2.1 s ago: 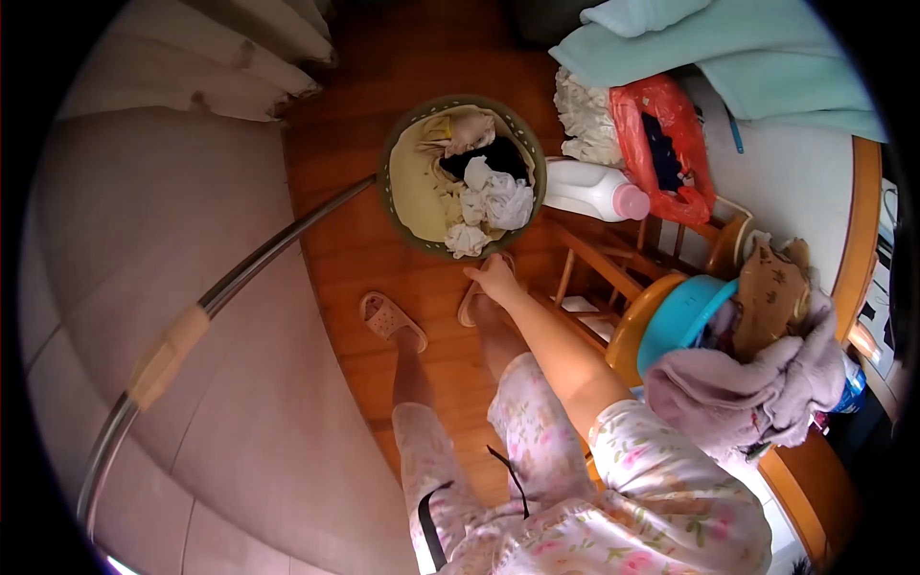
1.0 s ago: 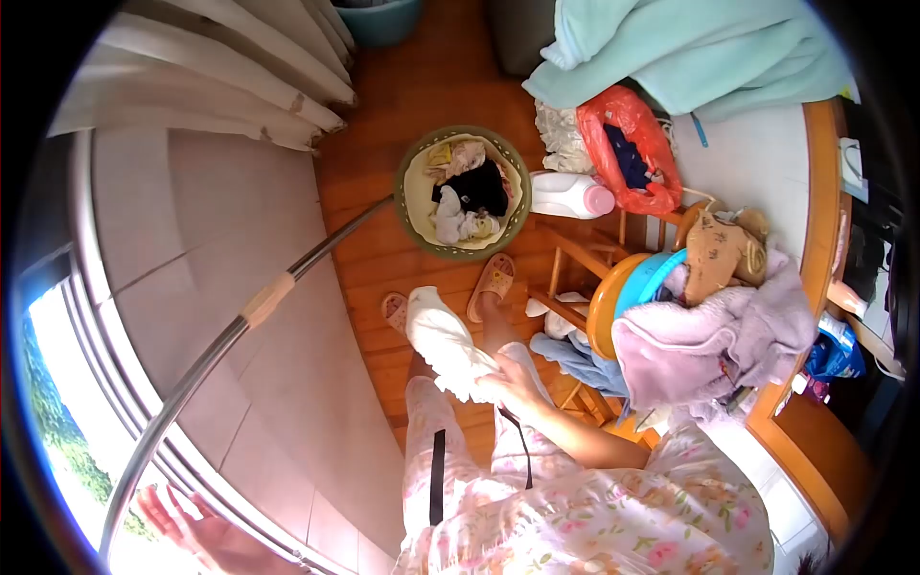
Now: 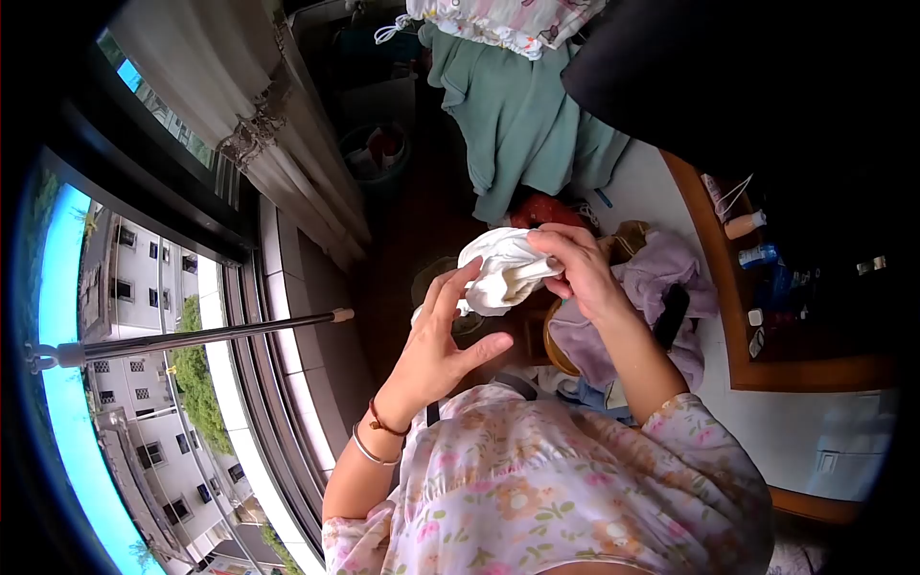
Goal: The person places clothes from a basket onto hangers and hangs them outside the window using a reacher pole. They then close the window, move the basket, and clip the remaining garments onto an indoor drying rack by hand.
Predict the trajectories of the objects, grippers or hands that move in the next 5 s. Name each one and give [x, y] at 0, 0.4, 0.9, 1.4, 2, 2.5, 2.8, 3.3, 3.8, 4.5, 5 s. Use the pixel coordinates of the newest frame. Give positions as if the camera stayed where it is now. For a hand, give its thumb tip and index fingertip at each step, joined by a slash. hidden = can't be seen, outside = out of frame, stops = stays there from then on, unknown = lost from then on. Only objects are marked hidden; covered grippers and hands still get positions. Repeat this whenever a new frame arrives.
white shorts: [499, 270] [520, 264] [495, 281] [481, 260] [484, 230] [489, 188] [472, 211] [491, 273] [519, 256] [540, 185] [520, 314]
left hand: [498, 329]/[472, 269] [505, 292]/[502, 222] [485, 276]/[490, 235] [450, 229]/[446, 201] [369, 214]/[354, 205] [364, 111]/[371, 93] [402, 286]/[406, 285] [388, 227]/[399, 191] [538, 137]/[535, 144] outside [421, 254]/[433, 253]
right hand: [535, 238]/[532, 253] [527, 265]/[544, 220] [546, 262]/[527, 253] [529, 300]/[516, 233] [612, 166]/[603, 169] [600, 115]/[605, 110] [565, 241]/[557, 239] [580, 163]/[574, 150] [545, 236]/[611, 186] [665, 84]/[661, 79] [617, 287]/[604, 277]

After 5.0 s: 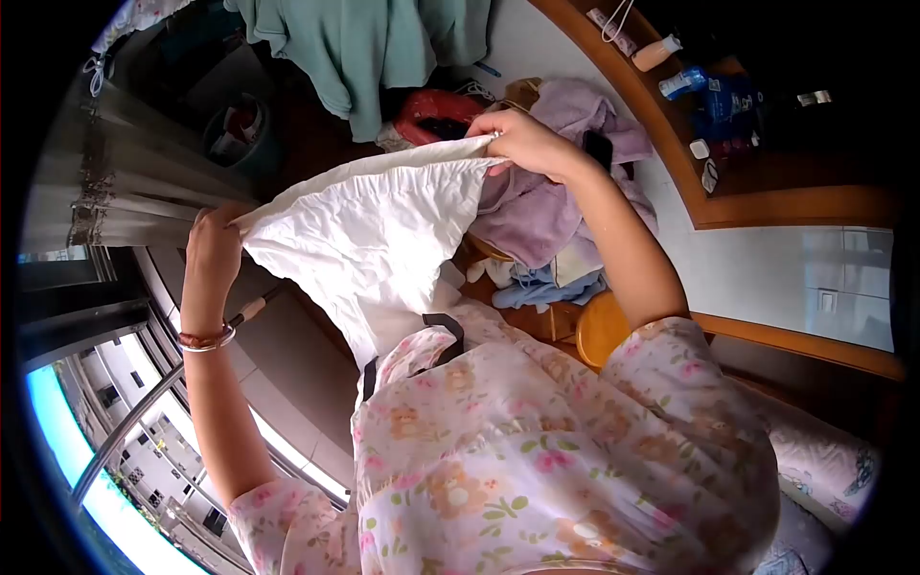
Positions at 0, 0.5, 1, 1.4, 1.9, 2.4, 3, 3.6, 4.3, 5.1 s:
white shorts: [377, 237] [393, 258] [359, 302] [367, 307] [355, 310] [332, 304] [255, 359] [204, 321] [241, 160] [85, 312]
blue hanger: hidden hidden [535, 225] [560, 161] [621, 258] [588, 233] [332, 286] [203, 177] hidden hidden
left hand: [233, 233]/[250, 222] [342, 365]/[353, 338] [314, 360]/[317, 348] [312, 371]/[314, 361] [305, 370]/[308, 354] [268, 357]/[276, 330] [179, 414]/[183, 365] [140, 378]/[98, 302] [116, 325]/[105, 309] [237, 449]/[196, 434]
right hand: [485, 157]/[466, 151] [502, 270]/[510, 266] [557, 223]/[559, 234] [669, 237]/[662, 247] [596, 294]/[549, 250] [631, 234]/[605, 250] [377, 255]/[410, 253] [207, 124]/[249, 153] unknown

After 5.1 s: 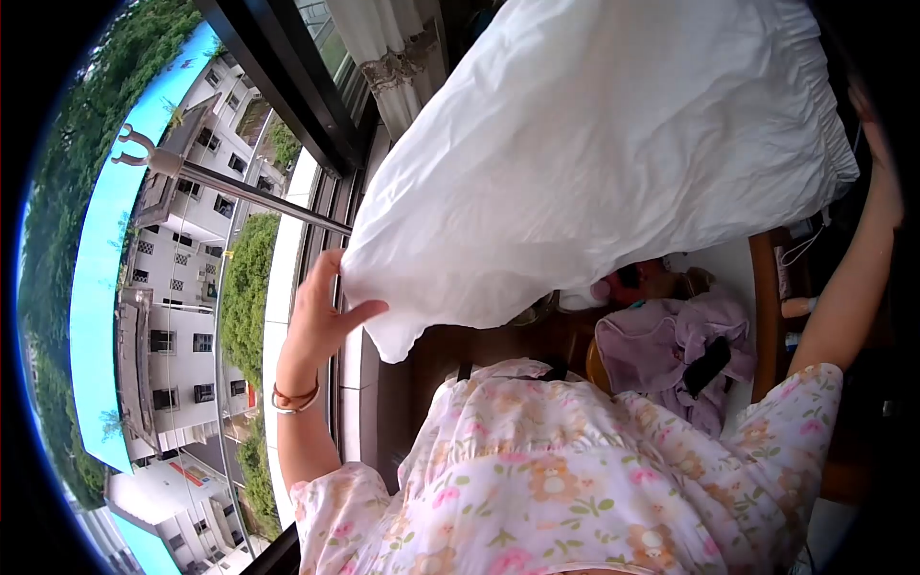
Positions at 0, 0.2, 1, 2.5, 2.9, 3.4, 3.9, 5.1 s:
white shorts: [589, 165] [600, 210] [540, 354] hidden hidden hidden hidden hidden
metal reacher pole: [338, 227] [338, 227] [338, 227] hidden [402, 312] hidden [116, 525] hidden
left hand: [399, 320]/[383, 279] [386, 417]/[365, 400] [416, 532]/[409, 517] unknown

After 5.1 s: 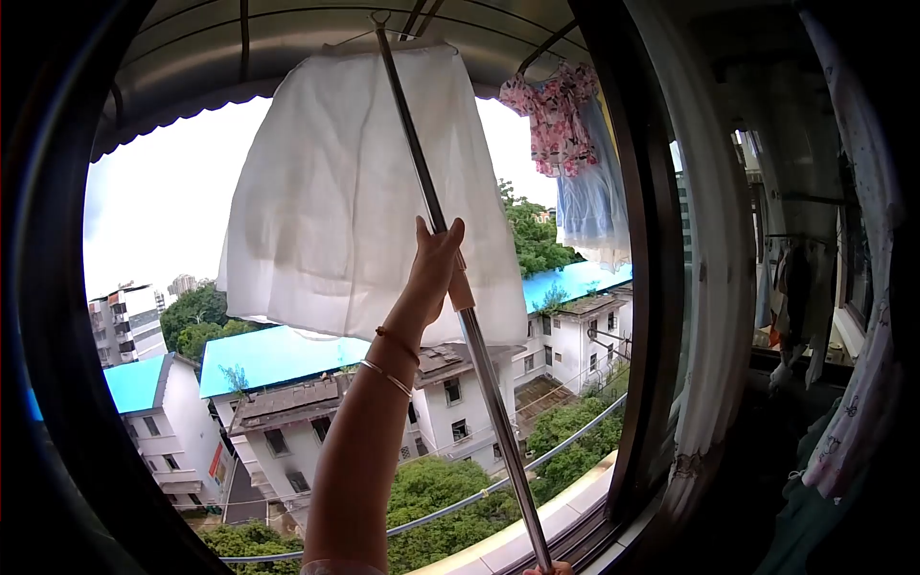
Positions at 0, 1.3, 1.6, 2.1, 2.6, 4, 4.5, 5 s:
white shorts: [371, 201] hidden hidden [523, 138] [523, 138] hidden hidden hidden
metal reacher pole: [460, 287] hidden hidden hidden [552, 156] outside outside outside

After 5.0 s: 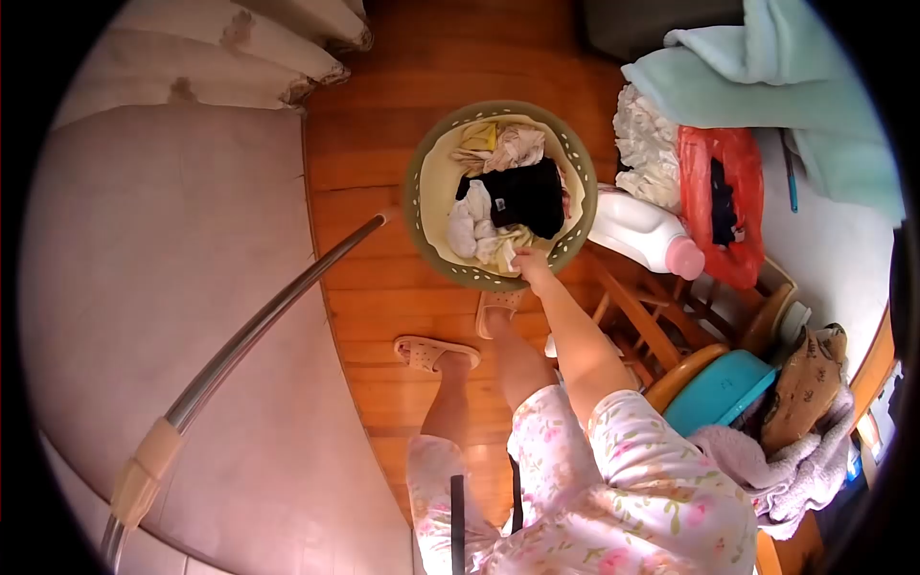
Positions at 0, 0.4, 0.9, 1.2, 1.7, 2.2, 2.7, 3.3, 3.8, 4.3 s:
metal reacher pole: [147, 471] [163, 448] [187, 464] stops
yellow zip jacket with white trim: [503, 250] [562, 401] hidden hidden hidden hidden hidden hidden hidden hidden
blue hanger: hidden hidden hidden hidden hidden hidden hidden hidden [668, 513] outside
right hand: [510, 261]/[513, 249] [604, 451]/[587, 450] unknown

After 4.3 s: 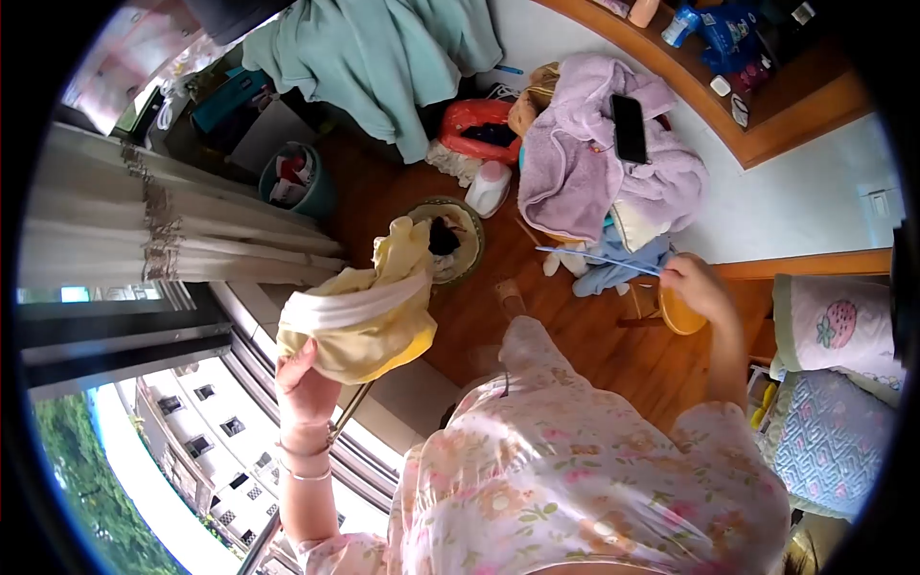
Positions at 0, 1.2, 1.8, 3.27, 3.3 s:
yellow zip jacket with white trim: [367, 316] [244, 391] [239, 425] [59, 349] [51, 369]
blue hanger: [604, 260] [45, 366] [114, 79] [575, 259] [567, 262]
left hand: [307, 346]/[315, 297] [286, 372]/[232, 336] [107, 492]/[121, 418] unknown

